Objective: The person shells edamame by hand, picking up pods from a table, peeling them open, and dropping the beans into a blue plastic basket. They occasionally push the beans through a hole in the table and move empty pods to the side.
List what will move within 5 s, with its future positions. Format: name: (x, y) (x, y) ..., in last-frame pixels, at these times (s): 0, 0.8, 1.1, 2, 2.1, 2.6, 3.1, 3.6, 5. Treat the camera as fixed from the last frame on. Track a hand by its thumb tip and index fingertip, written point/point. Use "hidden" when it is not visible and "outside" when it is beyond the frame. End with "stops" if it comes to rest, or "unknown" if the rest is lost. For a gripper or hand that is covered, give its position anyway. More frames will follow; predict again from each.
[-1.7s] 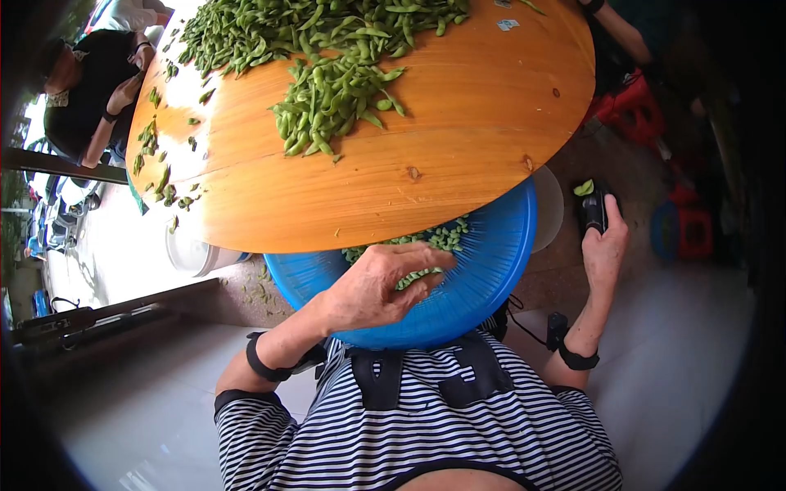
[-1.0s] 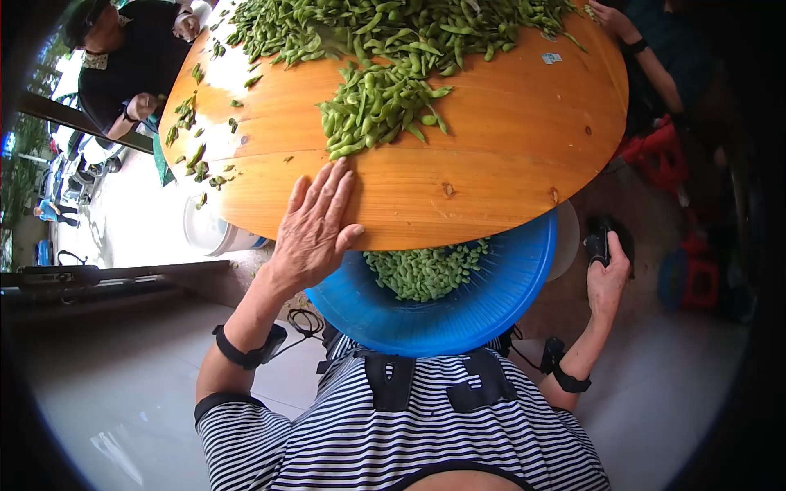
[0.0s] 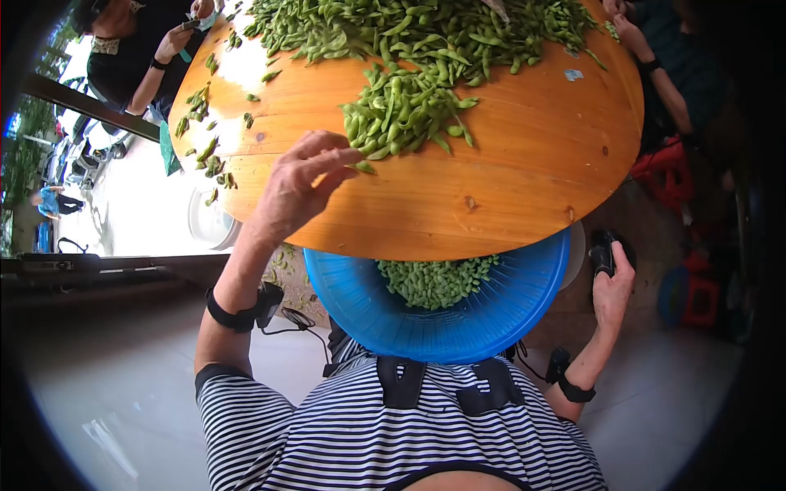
green edamame pod: (364, 167) (340, 147) (338, 171) (496, 240) (498, 245) (497, 245) (498, 242) (496, 228) (485, 229)
left hand: (350, 178)/(362, 156) (335, 150)/(338, 140) (331, 178)/(335, 169) (487, 250)/(478, 244) (491, 253)/(485, 247) (487, 243)/(485, 252) (489, 248)/(485, 254) (485, 234)/(487, 238) (481, 243)/(487, 238)
right hand: (606, 273)/(612, 240) (598, 274)/(597, 239) (596, 270)/(596, 238) (522, 284)/(500, 241) (524, 277)/(502, 240) (524, 267)/(503, 245) (521, 273)/(500, 238) (527, 278)/(502, 259) (525, 270)/(521, 236)

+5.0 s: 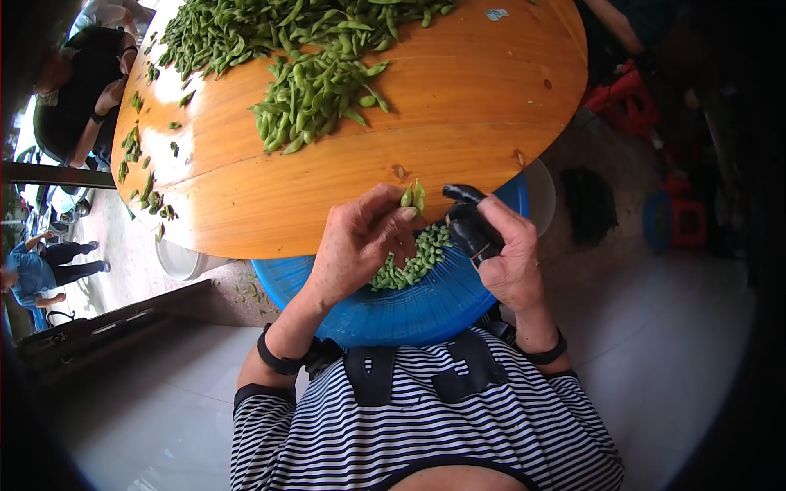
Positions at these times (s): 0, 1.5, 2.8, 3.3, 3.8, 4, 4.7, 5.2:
green edamame pod: (414, 198) (446, 233) hidden hidden hidden hidden hidden hidden
slender green edamame pod: (381, 101) (381, 101) (434, 186) (441, 204) (430, 196) (425, 192) (501, 193) hidden
left hand: (413, 214)/(421, 206) (434, 238)/(457, 227) (430, 195)/(430, 194) (454, 216)/(447, 211) (434, 196)/(434, 217) (421, 191)/(436, 200) (431, 237)/(446, 228) (344, 111)/(360, 99)
right hand: (471, 233)/(457, 196) (486, 234)/(457, 193) (476, 227)/(442, 188) (484, 227)/(449, 200) (475, 234)/(450, 199) (460, 242)/(448, 200) (531, 226)/(513, 188) (583, 222)/(582, 193)

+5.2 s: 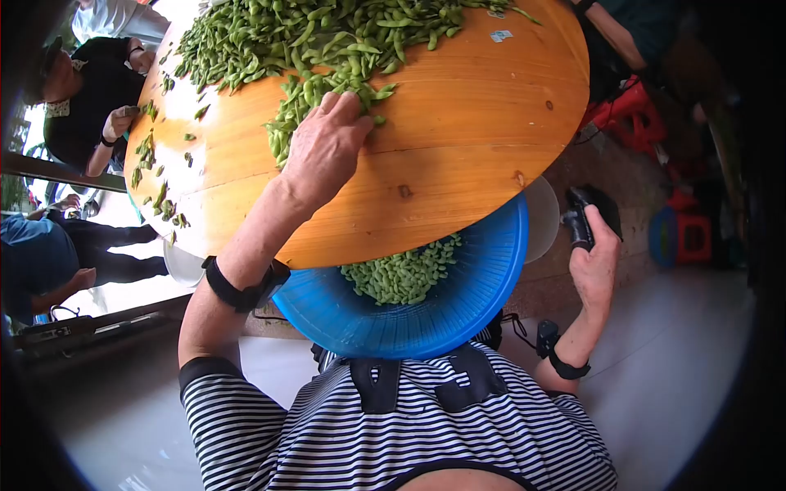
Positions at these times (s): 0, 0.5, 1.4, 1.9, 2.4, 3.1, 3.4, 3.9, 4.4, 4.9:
pointed green edamame pod: hidden (434, 200) (442, 217) hidden hidden hidden hidden hidden hidden hidden
long green edamame pod: (362, 137) (362, 137) (362, 137) (362, 137) (361, 133) (430, 217) (436, 223) (433, 229) (431, 216) (429, 214)
left hand: (353, 133)/(368, 121) (426, 210)/(419, 206) (440, 226)/(436, 199) (418, 227)/(438, 192) (348, 133)/(365, 117) (420, 219)/(422, 225) (420, 224)/(428, 231) (441, 239)/(434, 237) (427, 207)/(430, 228) (422, 229)/(440, 211)
right hand: (582, 240)/(581, 212) (461, 240)/(434, 222) (473, 249)/(446, 228) (462, 257)/(449, 227) (588, 249)/(587, 215) (471, 259)/(437, 231) (470, 250)/(440, 230) (468, 268)/(443, 234) (463, 256)/(440, 227) (464, 243)/(451, 216)

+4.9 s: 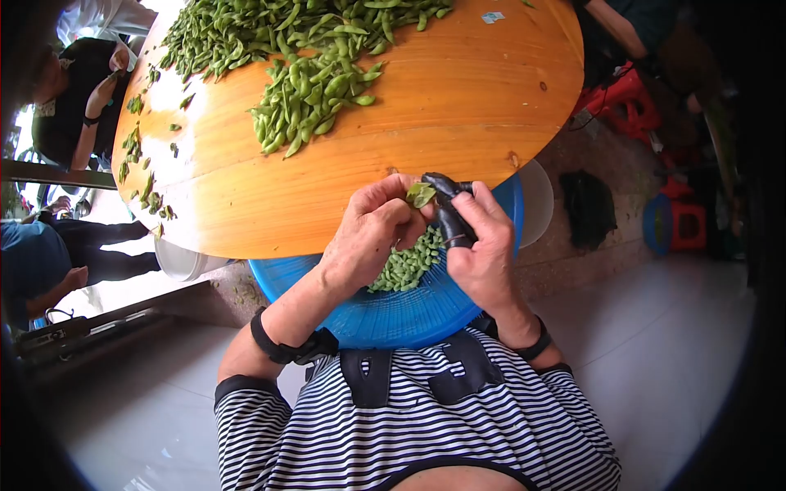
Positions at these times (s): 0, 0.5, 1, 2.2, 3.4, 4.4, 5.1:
short green edamame pod: (364, 101) (364, 101) (395, 123) (426, 181) (443, 215) hidden hidden
left hand: (414, 211)/(432, 192) (396, 199)/(409, 193) (383, 129)/(385, 121) (425, 190)/(418, 183) (432, 216)/(426, 209) (409, 211)/(414, 197) (441, 273)/(448, 265)
right hand: (458, 226)/(444, 197) (590, 230)/(589, 201) (525, 220)/(504, 179) (468, 224)/(440, 190) (478, 242)/(459, 221) (568, 230)/(571, 198) (511, 246)/(495, 229)

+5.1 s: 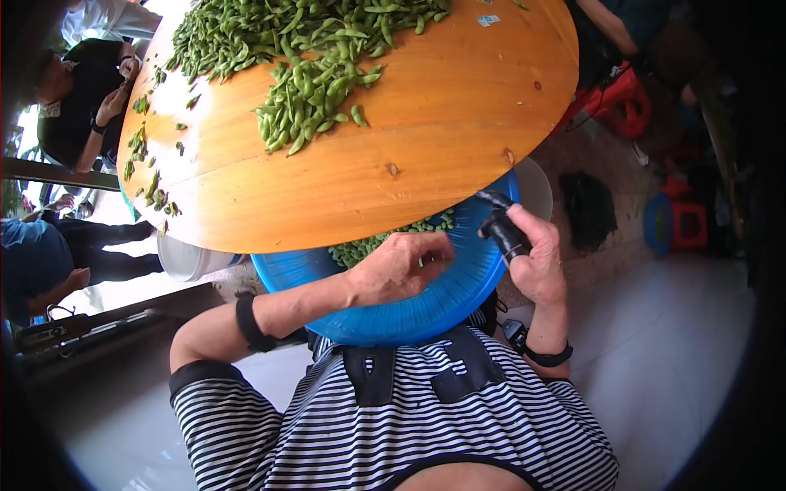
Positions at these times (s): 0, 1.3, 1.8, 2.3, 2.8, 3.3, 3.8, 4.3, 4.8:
plump green edamame pod: (359, 115) (359, 115) (359, 115) (359, 115) (380, 110) (411, 178) (419, 198) (414, 201) (396, 204)
left hand: (441, 266)/(448, 259) (390, 264)/(389, 261) (404, 167)/(422, 150) (359, 108)/(365, 107) (372, 106)/(375, 100) (405, 188)/(404, 190) (409, 206)/(413, 204) (408, 199)/(412, 211) (410, 213)/(419, 204)
right hand: (509, 238)/(492, 221) (491, 235)/(473, 207) (535, 194)/(532, 167) (544, 197)/(534, 163) (478, 204)/(453, 171) (456, 226)/(418, 192) (460, 228)/(428, 203) (462, 238)/(433, 216) (441, 248)/(421, 208)

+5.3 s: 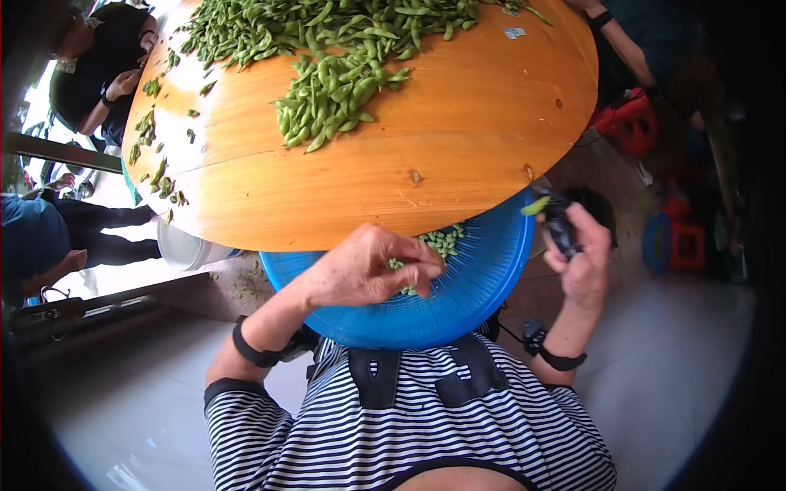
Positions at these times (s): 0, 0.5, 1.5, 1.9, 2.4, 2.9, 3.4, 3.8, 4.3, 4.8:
green edamame pod: hidden (359, 124) (443, 215) (441, 265) (508, 233) (550, 212) hidden hidden hidden hidden
curved green edamame pod: hidden hidden hidden (405, 202) (405, 202) (425, 206) (444, 210) (441, 213) (444, 218) (437, 221)
left hand: (414, 276)/(435, 269) (343, 133)/(345, 123) (435, 226)/(424, 219) (435, 267)/(429, 261) (407, 280)/(406, 279) (404, 218)/(422, 205) (443, 213)/(440, 219) (436, 213)/(433, 214) (441, 225)/(441, 224) (433, 217)/(430, 221)
right hand: (562, 251)/(546, 215) (571, 234)/(564, 200) (483, 243)/(455, 232) (485, 279)/(460, 250) (511, 249)/(493, 227) (564, 218)/(567, 193) (482, 253)/(456, 225) (482, 254)/(448, 215) (482, 250)/(451, 224) (480, 253)/(451, 237)

